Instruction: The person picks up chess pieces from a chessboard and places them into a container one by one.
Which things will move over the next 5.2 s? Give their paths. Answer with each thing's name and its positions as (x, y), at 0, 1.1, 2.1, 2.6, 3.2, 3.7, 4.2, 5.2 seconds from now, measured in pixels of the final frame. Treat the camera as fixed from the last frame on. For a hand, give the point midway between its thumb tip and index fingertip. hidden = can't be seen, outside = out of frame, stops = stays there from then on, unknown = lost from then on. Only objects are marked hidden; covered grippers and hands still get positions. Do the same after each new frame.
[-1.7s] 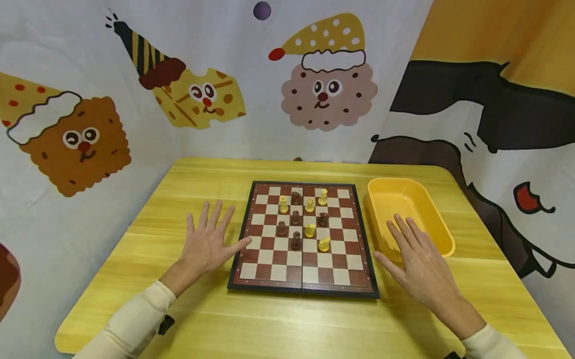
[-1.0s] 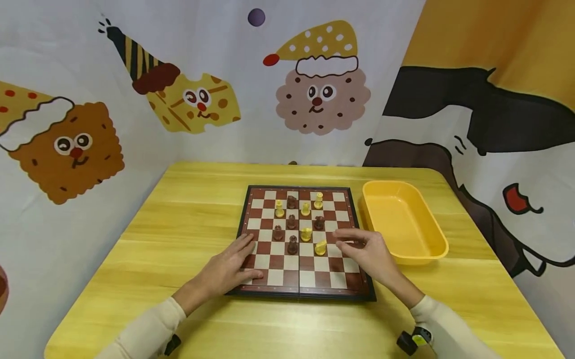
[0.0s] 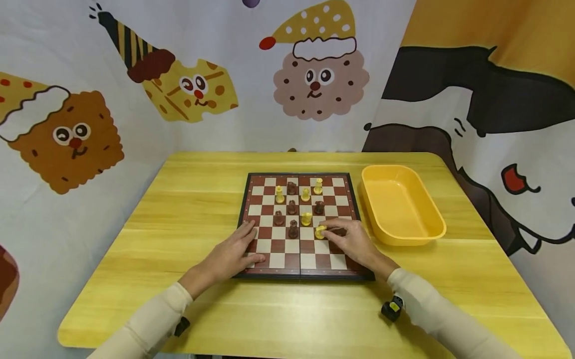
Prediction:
yellow chess piece: (320, 232) (326, 220) (374, 200) (391, 197) hidden hidden hidden (411, 218)
right hand: (321, 231) (328, 217) (378, 197) (397, 193) (397, 191) (387, 191) (364, 190) (320, 200)

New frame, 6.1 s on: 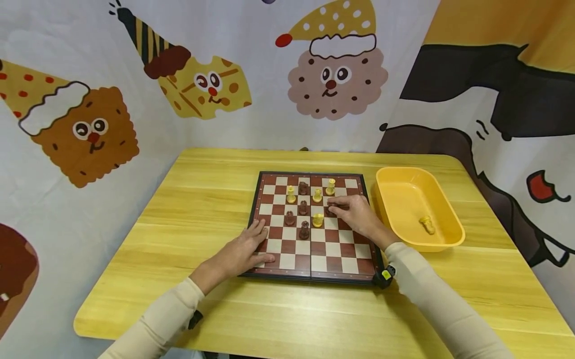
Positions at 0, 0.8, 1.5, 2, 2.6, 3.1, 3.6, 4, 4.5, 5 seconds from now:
dark brown chess piece: (331, 207) (331, 201) (345, 204) (355, 203) (368, 202) (389, 207) (401, 208) (401, 202) stops
right hand: (330, 205) (331, 197) (342, 199) (352, 197) (369, 195) (389, 198) (401, 199) (417, 192) (405, 194) (379, 194)

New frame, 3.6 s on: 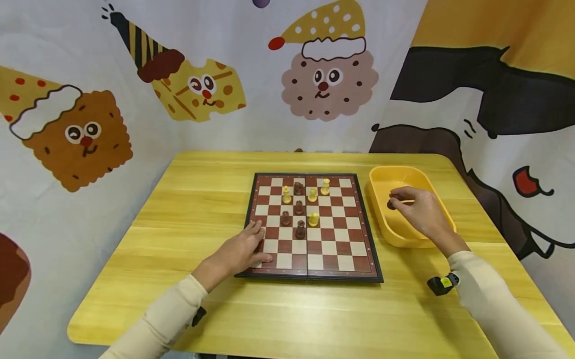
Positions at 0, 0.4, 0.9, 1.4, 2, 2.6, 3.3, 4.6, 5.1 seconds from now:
yellow chess piece: (314, 219) (314, 219) (314, 219) (314, 219) (314, 219) (314, 219) (313, 220) (340, 209) (367, 198)
right hand: (393, 197) (409, 189) (397, 191) (372, 192) (336, 201) (313, 216) (313, 217) (341, 205) (369, 195)

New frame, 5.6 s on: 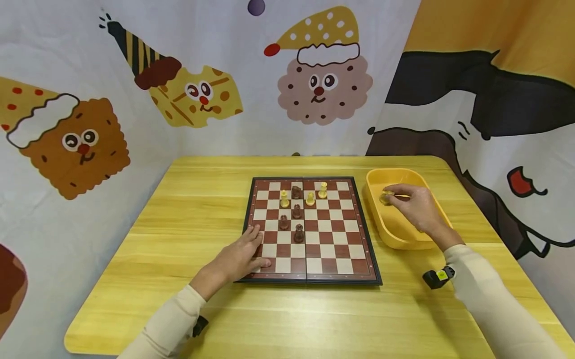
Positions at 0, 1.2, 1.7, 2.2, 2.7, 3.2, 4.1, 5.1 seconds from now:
yellow chess piece: (385, 197) hidden (384, 220) stops
yellow chess piece: (323, 190) (323, 190) (323, 190) (323, 190) (322, 192) (323, 191) (356, 182) (379, 194)
right hand: (388, 193) (364, 200) (329, 208) (335, 182) (323, 187) (324, 185) (359, 174) (390, 177)

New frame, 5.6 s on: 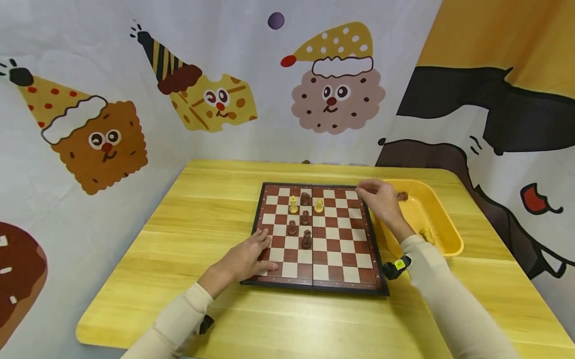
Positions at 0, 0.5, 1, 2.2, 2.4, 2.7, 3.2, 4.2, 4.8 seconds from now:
yellow chess piece: (319, 205) (319, 205) (319, 205) (318, 204) (321, 200) (327, 199) (354, 188) (393, 187) (401, 231)
right hand: (360, 186) (346, 189) (330, 199) (319, 201) (322, 196) (327, 196) (354, 185) (394, 186) (391, 179)

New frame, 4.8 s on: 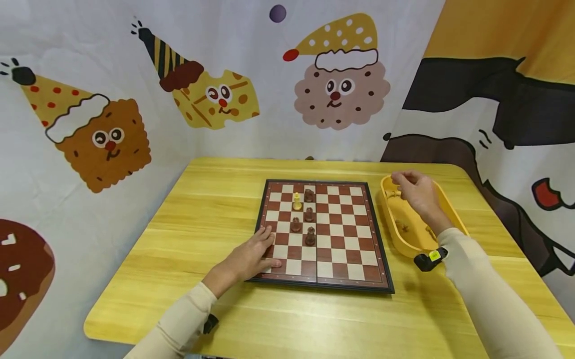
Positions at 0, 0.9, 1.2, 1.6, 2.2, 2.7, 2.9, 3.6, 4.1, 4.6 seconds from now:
dark brown chess piece: (310, 236) (310, 236) (310, 236) (309, 237) (311, 236) (321, 224) (330, 222) (382, 203) (407, 202) (401, 221)
right hand: (396, 175) (324, 223) (310, 233) (307, 235) (308, 234) (320, 220) (330, 216) (383, 197) (409, 195) (409, 193)

